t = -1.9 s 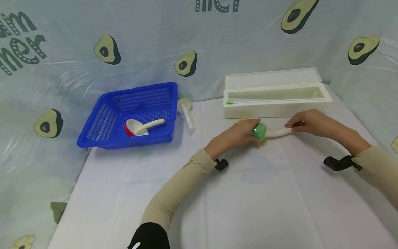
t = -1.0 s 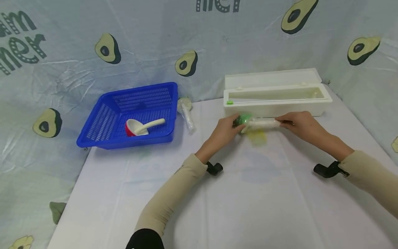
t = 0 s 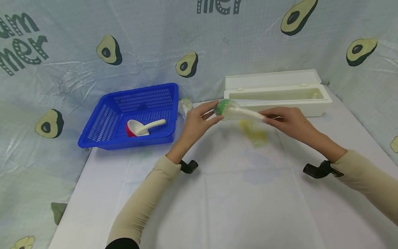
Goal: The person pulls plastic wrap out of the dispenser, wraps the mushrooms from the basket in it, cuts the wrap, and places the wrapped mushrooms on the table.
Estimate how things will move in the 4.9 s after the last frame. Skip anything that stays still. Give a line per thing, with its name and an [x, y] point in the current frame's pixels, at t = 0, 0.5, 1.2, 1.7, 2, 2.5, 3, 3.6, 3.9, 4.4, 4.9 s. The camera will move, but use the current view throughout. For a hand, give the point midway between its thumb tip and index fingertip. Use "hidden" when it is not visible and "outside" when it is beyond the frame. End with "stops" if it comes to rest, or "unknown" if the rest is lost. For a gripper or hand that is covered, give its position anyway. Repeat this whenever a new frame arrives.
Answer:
wrapped green-capped mushroom: [234, 111] [219, 105] [205, 103] [206, 105] [206, 107] [205, 108] [205, 100] stops
left hand: [218, 110] [205, 99] [197, 90] [199, 93] [201, 94] [198, 87] [205, 90] [231, 99] [243, 101] [248, 101] [248, 102]
right hand: [258, 118] [237, 122] [209, 119] [205, 118] [204, 120] [206, 120] [217, 120] [270, 97] [288, 93] [291, 98] [294, 100]

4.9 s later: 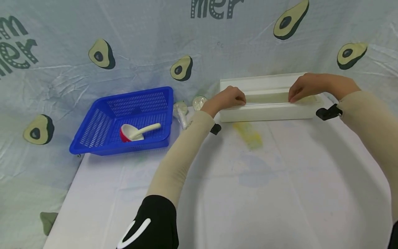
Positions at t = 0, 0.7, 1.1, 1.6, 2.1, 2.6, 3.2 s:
sheet of clear plastic wrap: [267, 104] [269, 101] [267, 104] [267, 102] [267, 101] [269, 98] [269, 89]
left hand: [243, 105] [241, 99] [236, 100] [233, 98] [228, 97] [231, 96] [226, 86]
right hand: [287, 103] [292, 97] [291, 102] [294, 100] [297, 96] [303, 88] [311, 72]

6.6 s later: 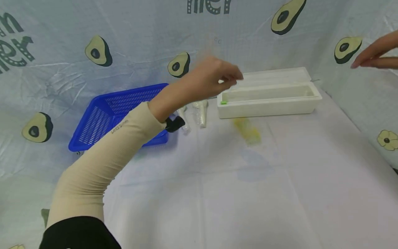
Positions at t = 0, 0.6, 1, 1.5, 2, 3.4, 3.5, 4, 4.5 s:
sheet of clear plastic wrap: [292, 84] [282, 133] [280, 136] [277, 137] [274, 139] [273, 140] [273, 140] [276, 140] [278, 140]
left hand: [237, 82] [242, 124] [239, 147] [236, 151] [235, 154] [223, 157] [216, 151] [150, 109] [129, 114]
right hand: [355, 67] [323, 148] [320, 161] [308, 154] [303, 155] [308, 155] [308, 155] [311, 156] [316, 161]

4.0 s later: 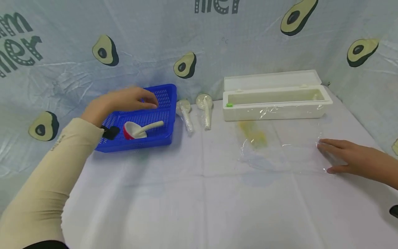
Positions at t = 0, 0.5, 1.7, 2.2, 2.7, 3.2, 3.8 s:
red-capped mushroom: [139, 129] [139, 129] [138, 117] [141, 99] [158, 91] [180, 99] [207, 104]
left hand: [155, 109] [134, 113] [140, 115] [146, 96] [164, 88] [187, 95] [214, 101]
right hand: [320, 161] [325, 166] stops

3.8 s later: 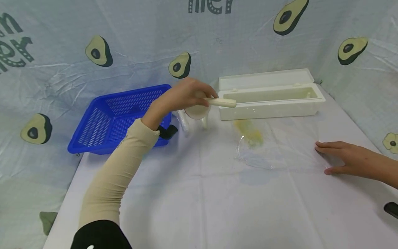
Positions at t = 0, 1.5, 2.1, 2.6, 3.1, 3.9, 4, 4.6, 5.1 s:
red-capped mushroom: [203, 107] [259, 133] [256, 132] [261, 131] [272, 134] [269, 131] stops
left hand: [210, 103] [261, 132] [261, 126] [255, 126] [267, 131] [237, 150] [237, 152] [240, 150] [239, 142]
right hand: [318, 162] [318, 162] [318, 162] [317, 162] [316, 161] [323, 167] [322, 168] [326, 171] [328, 161]

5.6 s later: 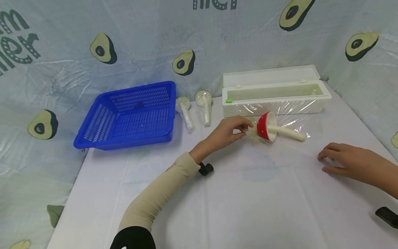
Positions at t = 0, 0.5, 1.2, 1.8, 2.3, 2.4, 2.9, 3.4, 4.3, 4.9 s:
red-capped mushroom: [274, 129] [274, 129] [274, 129] [274, 129] [272, 122] [272, 121] [271, 121] [272, 121] [276, 119] [284, 113]
sheet of clear plastic wrap: [285, 139] [286, 136] [286, 134] [288, 129] [287, 119] [287, 119] [283, 121] [284, 121] [286, 119] [291, 116]
left hand: [246, 132] [247, 129] [247, 133] [241, 141] [243, 115] [243, 112] [237, 118] [249, 116] unknown
right hand: [319, 168] [325, 159] [330, 153] [335, 137] [328, 115] [327, 112] [313, 124] [313, 126] [297, 127] [304, 117]

